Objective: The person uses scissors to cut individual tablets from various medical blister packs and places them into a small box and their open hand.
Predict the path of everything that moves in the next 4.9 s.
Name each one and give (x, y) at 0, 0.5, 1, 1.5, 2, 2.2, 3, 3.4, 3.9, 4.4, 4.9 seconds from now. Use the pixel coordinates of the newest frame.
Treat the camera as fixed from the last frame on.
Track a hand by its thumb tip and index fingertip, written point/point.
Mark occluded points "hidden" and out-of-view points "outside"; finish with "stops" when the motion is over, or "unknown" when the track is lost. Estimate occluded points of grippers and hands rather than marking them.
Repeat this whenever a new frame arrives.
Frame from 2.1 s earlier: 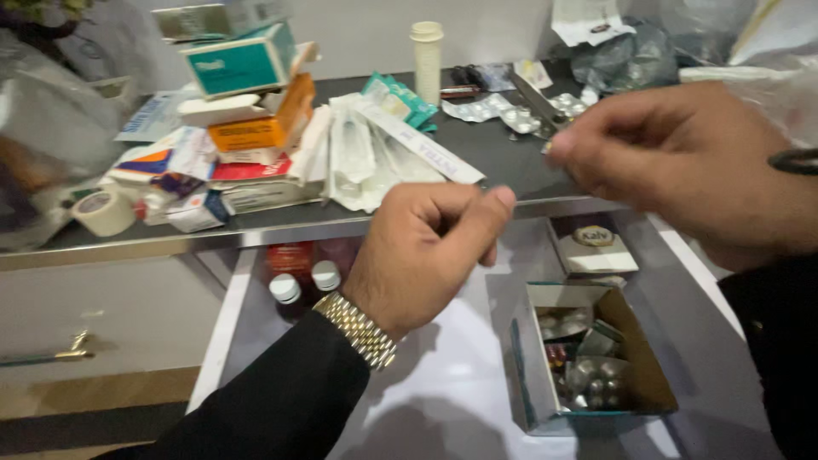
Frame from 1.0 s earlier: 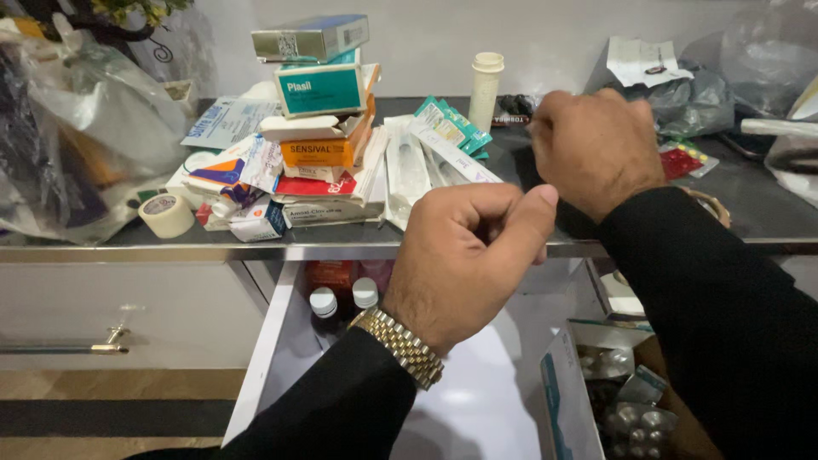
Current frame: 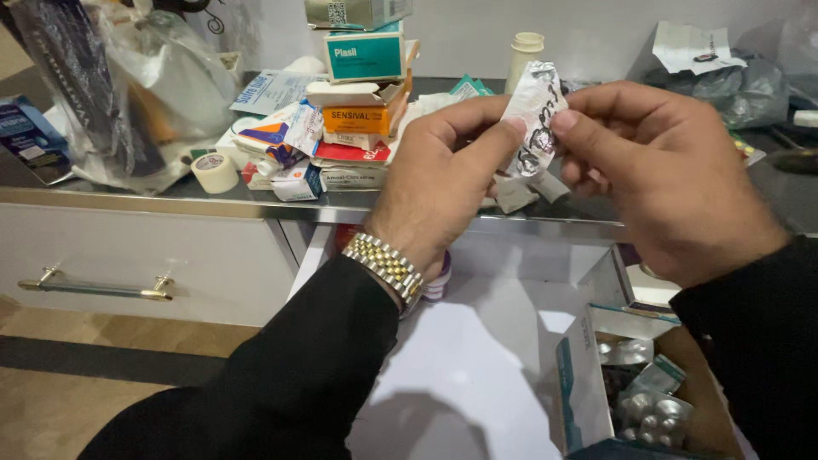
large scissors with brass handles: (755, 196) (755, 196) (755, 196) (755, 196) (755, 196) (755, 196) (755, 196) (662, 166) (720, 83) (583, 219) (576, 229)
foil blister strip with black handwriting: (533, 119) (510, 97) (517, 99) (533, 120) (535, 123) (540, 151) (539, 143) (490, 126) (490, 112) (497, 102) (504, 126)
left hand: (523, 123)/(535, 110) (496, 103)/(507, 87) (501, 105)/(505, 85) (522, 115)/(531, 97) (521, 120)/(532, 103) (537, 139)/(550, 126) (530, 136)/(543, 130) (500, 101)/(501, 116) (502, 104)/(483, 97) (500, 96)/(490, 74) (527, 116)/(514, 101)
right hand: (561, 122)/(548, 118) (573, 161)/(531, 121) (577, 165)/(532, 147) (589, 159)/(560, 69) (586, 120)/(595, 41) (592, 106)/(569, 110) (686, 160)/(712, 151) (682, 196)/(695, 180) (700, 138)/(703, 115) (606, 230)/(551, 265) (575, 245)/(534, 269)

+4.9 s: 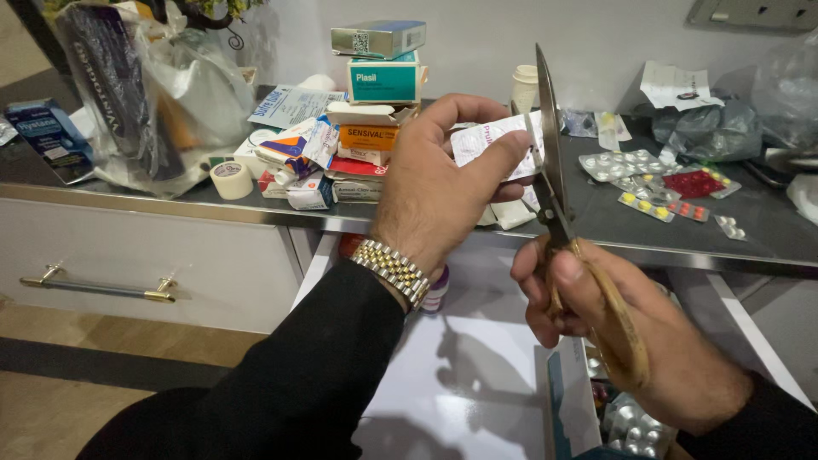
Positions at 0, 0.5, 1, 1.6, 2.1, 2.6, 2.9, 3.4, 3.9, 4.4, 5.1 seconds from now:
large scissors with brass handles: (565, 233) (561, 232) (569, 236) (574, 227) (552, 249) (556, 244) (561, 243) (560, 244) (553, 249) stops
foil blister strip with black handwriting: (501, 146) (507, 149) (507, 153) (512, 128) (501, 118) (499, 104) (495, 99) (493, 98) (499, 84) stops
left hand: (523, 137)/(512, 123) (529, 143)/(518, 127) (527, 143)/(519, 133) (508, 129)/(492, 81) (498, 126)/(490, 70) (486, 110)/(474, 66) (492, 105)/(475, 59) (499, 111)/(475, 54) (497, 99)/(473, 39) stops
right hand: (563, 255)/(526, 278) (550, 257)/(533, 284) (542, 257)/(540, 299) (584, 242)/(554, 282) (570, 278)/(568, 305) (577, 276)/(573, 302) (586, 276)/(577, 301) (569, 285)/(572, 304) (559, 300)/(563, 311) (557, 303)/(565, 312) (546, 311)/(558, 318)

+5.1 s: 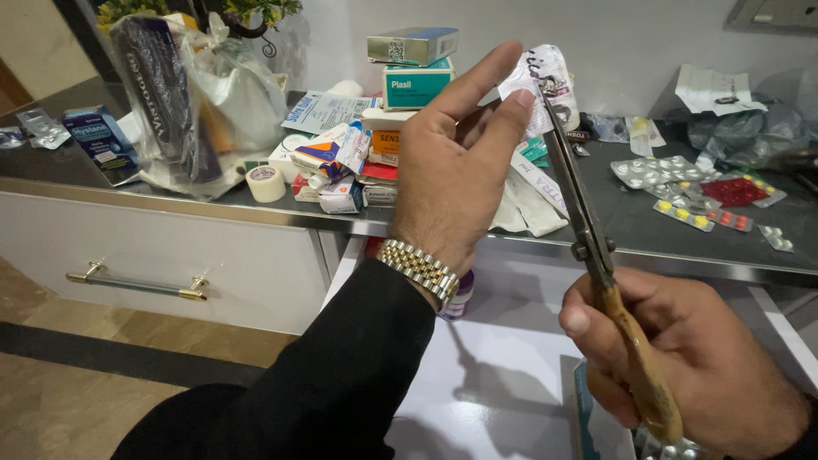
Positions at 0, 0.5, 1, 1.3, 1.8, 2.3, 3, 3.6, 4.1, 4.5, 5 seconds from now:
large scissors with brass handles: (598, 262) (605, 267) (614, 266) (614, 267) (609, 269) (608, 270) (757, 205) (804, 214) (770, 213) (785, 208) (805, 247)
foil blister strip with black handwriting: (539, 89) (492, 95) (511, 83) (514, 77) (515, 78) (513, 77) (617, 180) (681, 185) (648, 198) (658, 210) (652, 241)
left hand: (531, 102)/(515, 46) (517, 94)/(486, 35) (522, 99)/(494, 55) (515, 100)/(500, 41) (514, 101)/(502, 38) (511, 98)/(499, 39) (614, 195)/(629, 137) (622, 260)/(636, 156) (615, 219)/(614, 184) (633, 210)/(614, 212) (600, 236)/(600, 243)
right hand: (577, 322)/(589, 330) (612, 309)/(599, 329) (604, 308)/(604, 325) (596, 315)/(604, 325) (592, 322)/(600, 330) (584, 326)/(598, 333) (677, 215)/(689, 257) (703, 205)/(741, 219) (686, 210)/(707, 231) (766, 171)/(716, 220) (734, 211)/(730, 225)

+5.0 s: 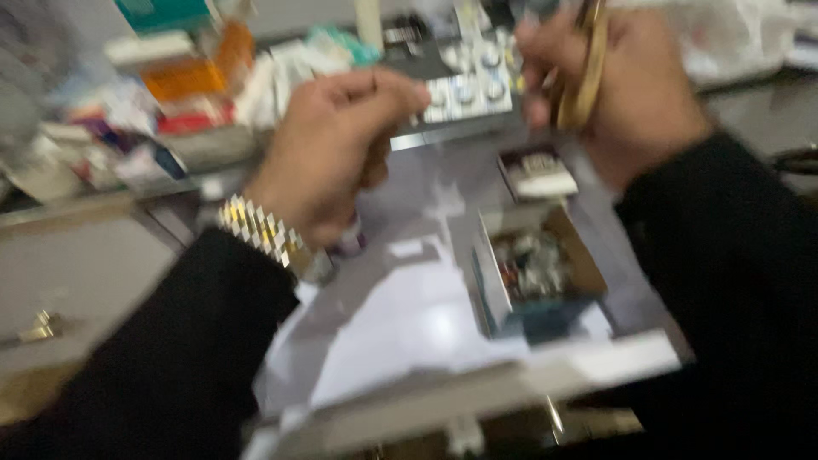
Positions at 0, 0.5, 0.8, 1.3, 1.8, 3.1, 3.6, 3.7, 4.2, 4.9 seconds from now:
large scissors with brass handles: (588, 57) (582, 136) (598, 49) (619, 38) (591, 41) (508, 74) (510, 119) (507, 121) (497, 85) (453, 99)
foil blister strip with black handwriting: (465, 96) (528, 251) (511, 274) stops
large silver ten-pocket blister pack: (473, 55) (473, 55) (473, 55) (473, 55) (473, 55) outside outside (373, 4) (349, 6) (363, 15)
left hand: (413, 104)/(419, 113) (511, 237)/(501, 244) (494, 202)/(488, 203) (469, 42)/(469, 21) (397, 12)/(394, 13) (354, 8)/outside (383, 51)/outside (386, 52)/outside (358, 45)/outside (374, 47)/outside
right hand: (526, 39)/(530, 57) (513, 70)/(519, 83) (530, 85)/(538, 106) (553, 77)/(590, 64) (527, 87)/(567, 77) (493, 135)/(511, 109) (490, 180)/(518, 146) (483, 182)/(511, 153) (479, 132)/(513, 76) (467, 151)/(476, 86)

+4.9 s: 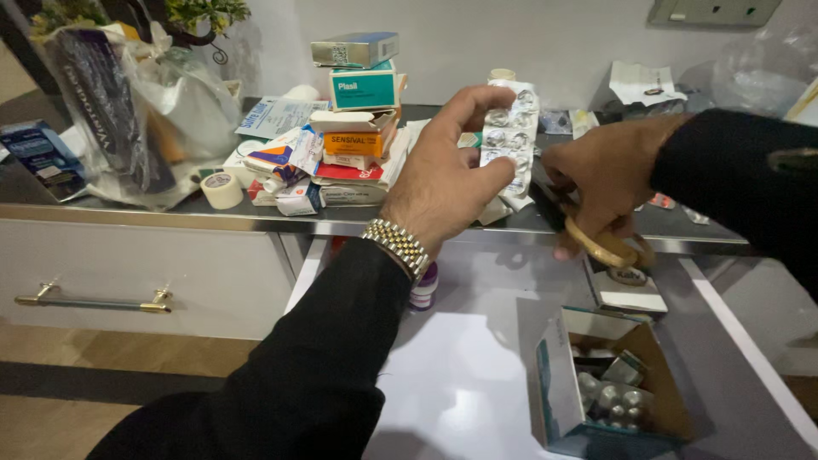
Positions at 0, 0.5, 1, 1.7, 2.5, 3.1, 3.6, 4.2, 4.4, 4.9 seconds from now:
large scissors with brass handles: (575, 220) (581, 223) (596, 240) (596, 240) (596, 240) (596, 240) (596, 240) (596, 240) (596, 240) (561, 219)
large silver ten-pocket blister pack: (507, 138) (509, 146) (550, 160) (564, 156) (590, 179) (594, 176) (578, 189) (589, 165) (590, 168) (536, 129)
left hand: (512, 163)/(518, 90) (504, 176)/(505, 86) (534, 175)/(546, 135) (518, 157)/(530, 123) (530, 173)/(553, 147) (545, 183)/(565, 154) (551, 174)/(557, 172) (554, 165)/(552, 159) (555, 169)/(552, 166) (507, 152)/(507, 127)
right hand: (565, 260)/(580, 202) (571, 264)/(550, 180) (635, 144)/(608, 127) (615, 156)/(603, 158) (596, 165)/(604, 130) (576, 197)/(607, 125) (600, 169)/(606, 125) (579, 189)/(635, 112) (577, 190)/(629, 114) (555, 219)/(577, 208)

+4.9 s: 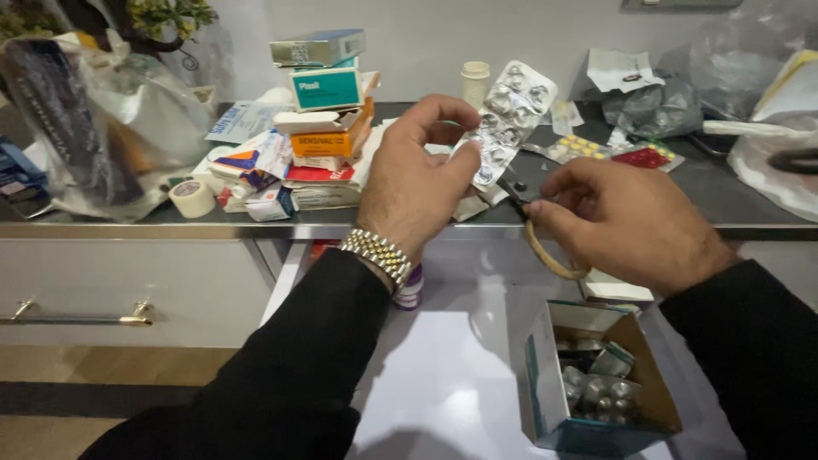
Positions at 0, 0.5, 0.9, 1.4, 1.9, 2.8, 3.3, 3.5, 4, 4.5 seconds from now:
large scissors with brass handles: (530, 215) (544, 214) (557, 174) (591, 205) (577, 224) (575, 225) (628, 181) (613, 190) (624, 163) (639, 172)
large silver ten-pocket blister pack: (505, 124) (485, 100) (469, 69) (455, 31) (481, 46) (489, 45) (446, 56) (434, 72) (521, 122) (542, 168)
left hand: (476, 149)/(476, 123) (459, 135)/(458, 103) (461, 126)/(451, 71) (435, 102)/(426, 37) (453, 112)/(450, 46) (460, 113)/(455, 46) (442, 98)/(416, 62) (449, 101)/(439, 64) (535, 161)/(497, 61) (533, 178)/(523, 126)
right hand: (531, 214)/(553, 201) (557, 246)/(578, 221) (569, 224)/(565, 199) (605, 249)/(601, 234) (589, 271)/(579, 249) (583, 274)/(581, 254) (649, 223)/(621, 223) (632, 222)/(619, 225) (632, 188)/(601, 185) (599, 192)/(595, 182)

